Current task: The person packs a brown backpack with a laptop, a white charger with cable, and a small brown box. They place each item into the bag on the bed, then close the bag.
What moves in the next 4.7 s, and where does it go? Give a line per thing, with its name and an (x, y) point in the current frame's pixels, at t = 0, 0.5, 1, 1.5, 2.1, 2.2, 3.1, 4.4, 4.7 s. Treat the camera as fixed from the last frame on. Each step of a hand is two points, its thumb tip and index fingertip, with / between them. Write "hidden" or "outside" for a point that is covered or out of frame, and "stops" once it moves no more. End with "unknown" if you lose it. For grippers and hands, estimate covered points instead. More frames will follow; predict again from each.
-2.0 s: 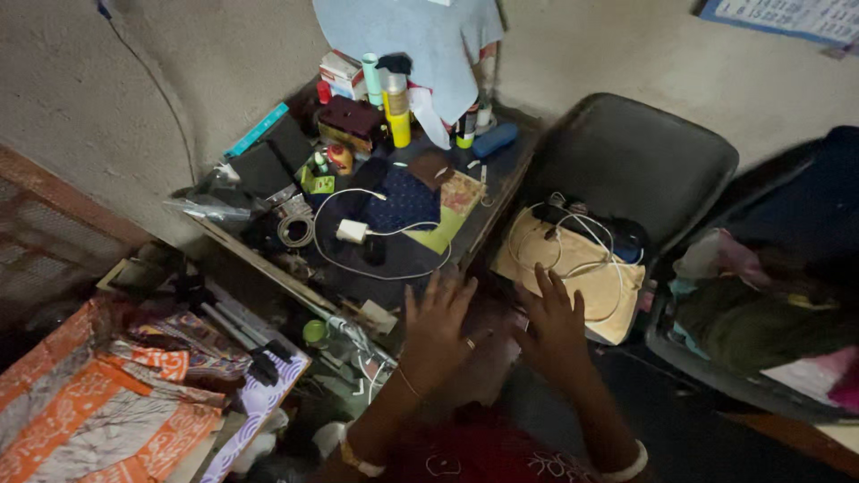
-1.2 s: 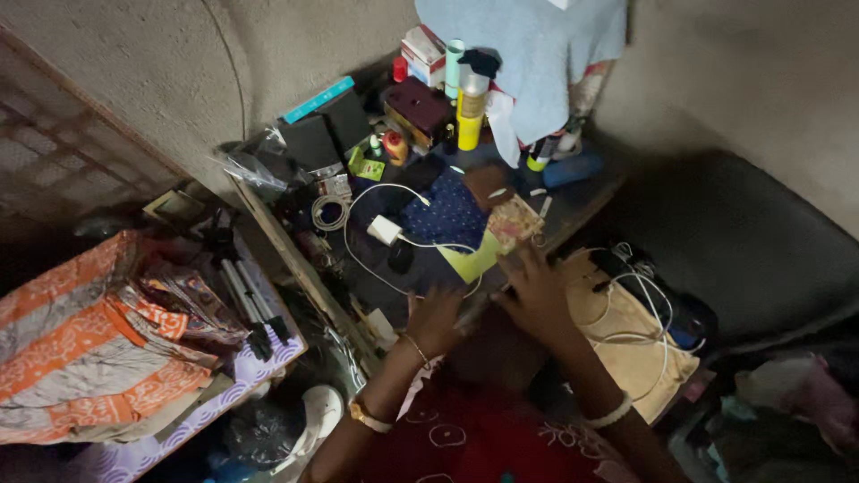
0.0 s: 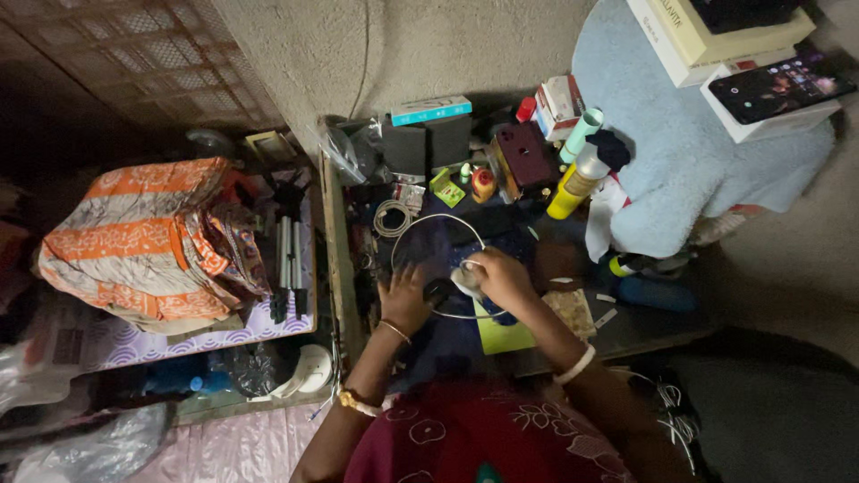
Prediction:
white charger with cable: (468, 276) (460, 275) (429, 254) (444, 269) (465, 337) (462, 344) (423, 254) (405, 253) (409, 262)
left hand: (434, 300)/(419, 267) (476, 294)/(472, 267) (428, 248)/(422, 231) (464, 269)/(446, 246) (478, 345)/(487, 320) (480, 356)/(485, 328) (416, 242)/(401, 243) (385, 242)/(381, 244) (411, 251)/(395, 246)
right hand: (471, 268)/(469, 263) (489, 272)/(483, 256) (472, 280)/(470, 257) (481, 303)/(481, 287) (478, 330)/(492, 301) (483, 319)/(494, 294) (455, 325)/(446, 301) (435, 328)/(429, 308) (446, 318)/(443, 305)

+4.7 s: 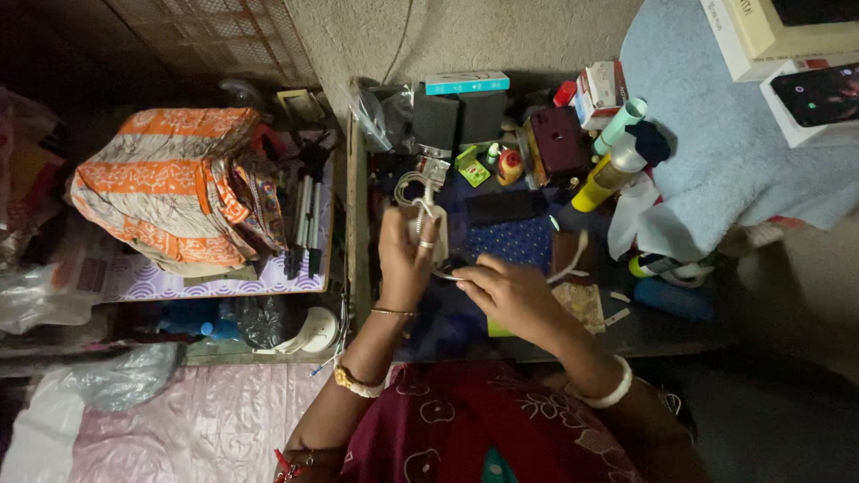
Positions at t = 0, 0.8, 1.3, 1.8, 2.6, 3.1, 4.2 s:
white charger with cable: (429, 231) (389, 297) (223, 380) outside outside outside outside
left hand: (433, 218)/(418, 212) (350, 281)/(367, 282) (192, 412)/(195, 390) outside outside outside outside
right hand: (460, 289)/(459, 277) (400, 263)/(388, 262) (260, 357)/(238, 364) outside/(104, 481) outside outside outside

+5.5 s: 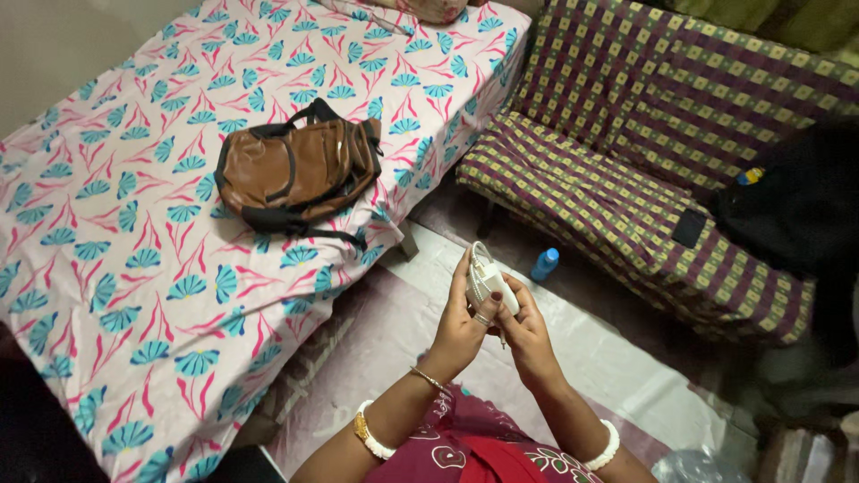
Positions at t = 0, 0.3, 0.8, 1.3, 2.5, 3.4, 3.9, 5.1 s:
white charger with cable: (490, 284) (469, 211) (431, 150) (421, 89) (365, 60) (357, 86) (344, 90) hidden
brown backpack: (298, 172) (298, 172) (298, 172) (298, 172) (297, 160) (291, 151) stops
left hand: (496, 297)/(471, 251) (475, 219)/(452, 183) (432, 147)/(411, 127) (423, 85)/(399, 70) (363, 160)/(328, 142) (301, 135)/(304, 127) (284, 140)/(270, 131) (248, 125)/(246, 123)
right hand: (501, 302)/(497, 276) (481, 229)/(477, 211) (439, 164)/(437, 152) (431, 102)/(427, 95) (370, 54)/(367, 59) (355, 78)/(357, 87) (345, 81)/(344, 93) (372, 163)/(355, 148)

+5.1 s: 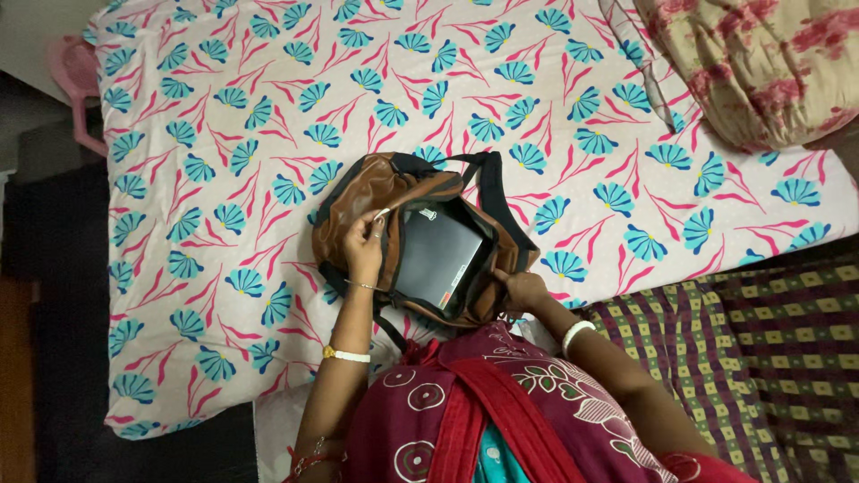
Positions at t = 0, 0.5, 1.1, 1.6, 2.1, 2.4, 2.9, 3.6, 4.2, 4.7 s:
white charger with cable: hidden (477, 323) (508, 341) (506, 333) (436, 246) (383, 284) (387, 314) (398, 318) (394, 322) (390, 324)
brown backpack: (420, 241) (414, 246) (433, 276) (433, 273) (440, 282) stops
left hand: (384, 210)/(383, 203) (346, 197)/(347, 192) (405, 228)/(405, 218) (408, 272)/(416, 262) (406, 299)/(404, 267) (381, 321)/(393, 290) (364, 315)/(381, 300) (383, 325)/(387, 308) (377, 330)/(380, 308) (372, 332)/(382, 309)
right hand: (493, 310)/(489, 269) (455, 314)/(461, 264) (484, 336)/(503, 284) (484, 328)/(489, 269) (432, 239)/(444, 216) (385, 295)/(400, 273) (409, 265)/(414, 256) (479, 245)/(466, 243) (508, 248)/(502, 252) (503, 226)/(500, 229)

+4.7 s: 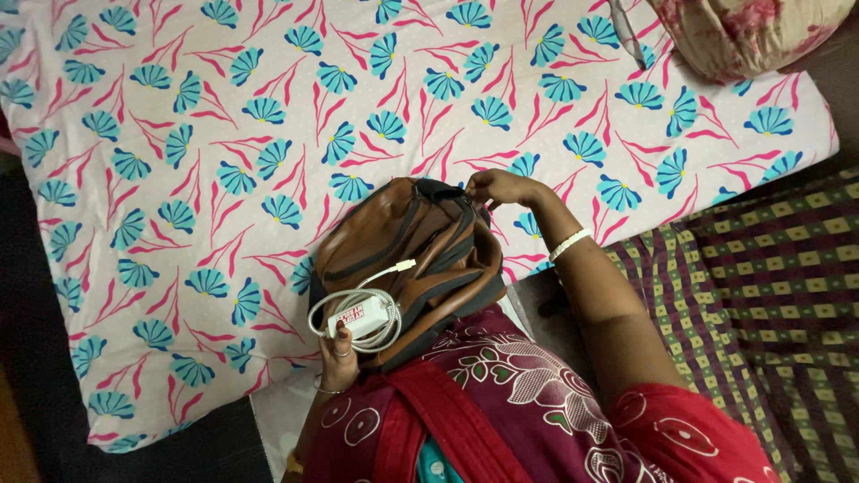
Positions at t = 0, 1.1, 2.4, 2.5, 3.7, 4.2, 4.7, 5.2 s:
white charger with cable: (361, 318) (341, 306) (460, 193) (457, 193) (457, 191) (447, 226) (450, 234) (460, 233)
brown backpack: (408, 271) (406, 269) (428, 281) (427, 281) (415, 268) stops
left hand: (342, 331)/(351, 302) (320, 317)/(335, 288) (466, 175)/(456, 195) (461, 174)/(457, 191) (447, 217)/(418, 199) (401, 231)/(391, 218) (386, 237)/(389, 232) (392, 284)/(388, 260)
right hand: (470, 196)/(467, 199) (456, 244)/(466, 241) (405, 294)/(402, 287) (389, 300)/(389, 296) (454, 214)/(449, 170) (448, 247)/(431, 218) (445, 255)/(435, 229) (455, 248)/(447, 224)

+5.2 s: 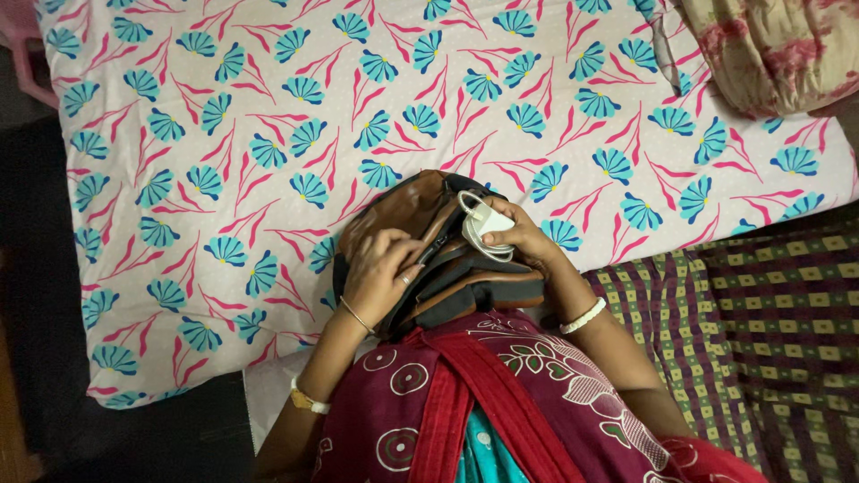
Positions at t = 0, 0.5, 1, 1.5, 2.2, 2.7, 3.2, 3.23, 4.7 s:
white charger with cable: (490, 228) (485, 225) (444, 217) (433, 225) (439, 221) (443, 209) (455, 191) (460, 190) hidden
left hand: (420, 269)/(420, 244) (419, 257)/(425, 242) (399, 236)/(401, 228) (403, 240)/(401, 233) (408, 243)/(407, 237) (389, 253)/(388, 245) (330, 301)/(329, 291) (330, 291)/(329, 280) (433, 216)/(427, 213)
right hand: (485, 241)/(478, 219) (481, 240)/(467, 215) (443, 233)/(423, 217) (430, 237)/(419, 227) (431, 231)/(425, 220) (434, 216)/(429, 204) (451, 194)/(448, 185) (453, 193)/(450, 184) (440, 250)/(445, 233)

